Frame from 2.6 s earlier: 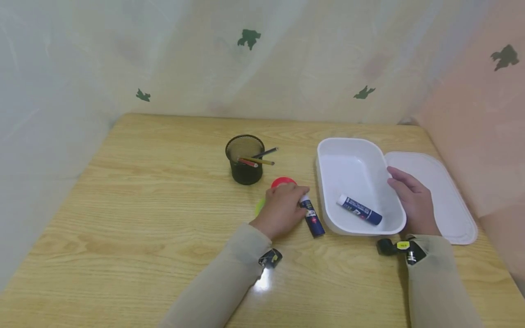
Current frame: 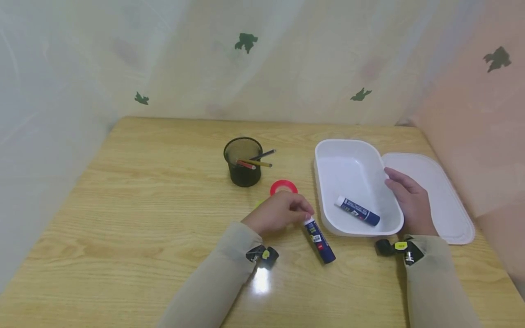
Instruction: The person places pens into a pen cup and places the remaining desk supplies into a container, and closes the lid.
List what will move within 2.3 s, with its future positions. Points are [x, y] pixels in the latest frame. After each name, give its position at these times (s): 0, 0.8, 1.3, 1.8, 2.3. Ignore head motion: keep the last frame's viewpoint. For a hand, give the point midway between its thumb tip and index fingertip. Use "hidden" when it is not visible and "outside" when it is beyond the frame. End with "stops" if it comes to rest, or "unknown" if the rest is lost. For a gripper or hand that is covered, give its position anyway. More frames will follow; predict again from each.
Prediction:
blue glue stick with white end: [319, 240] [325, 241] [332, 234] [338, 219] [339, 221]
left hand: [312, 217] [315, 218] [317, 215] [318, 208] [320, 208]

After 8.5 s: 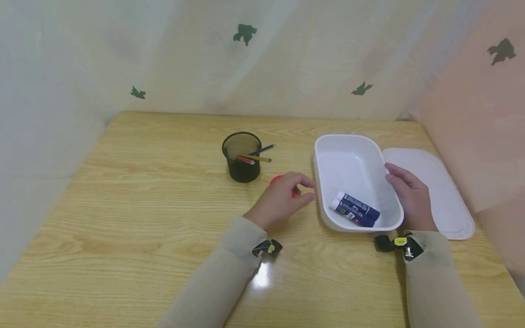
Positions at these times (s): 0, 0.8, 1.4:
left hand: [316, 192] [286, 191] [269, 195]

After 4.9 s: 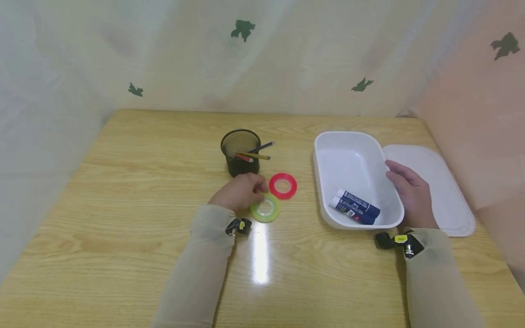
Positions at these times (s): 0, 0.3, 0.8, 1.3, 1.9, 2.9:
yellow-green tape roll: [264, 208] [265, 207] [265, 208] [272, 209] [275, 205] [283, 207]
left hand: [265, 198] [265, 197] [266, 197] [272, 199] [272, 197] [278, 198]

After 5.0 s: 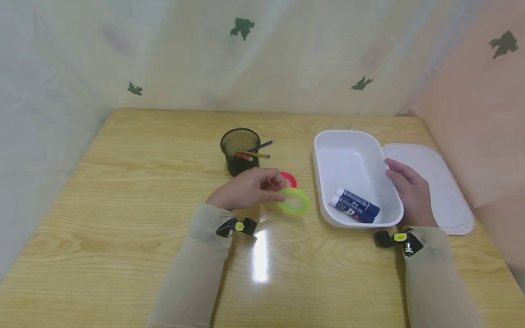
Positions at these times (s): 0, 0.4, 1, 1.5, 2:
yellow-green tape roll: [293, 200] [296, 200] [305, 198] [312, 196] [322, 197]
left hand: [285, 196] [287, 195] [295, 192] [301, 191] [311, 193]

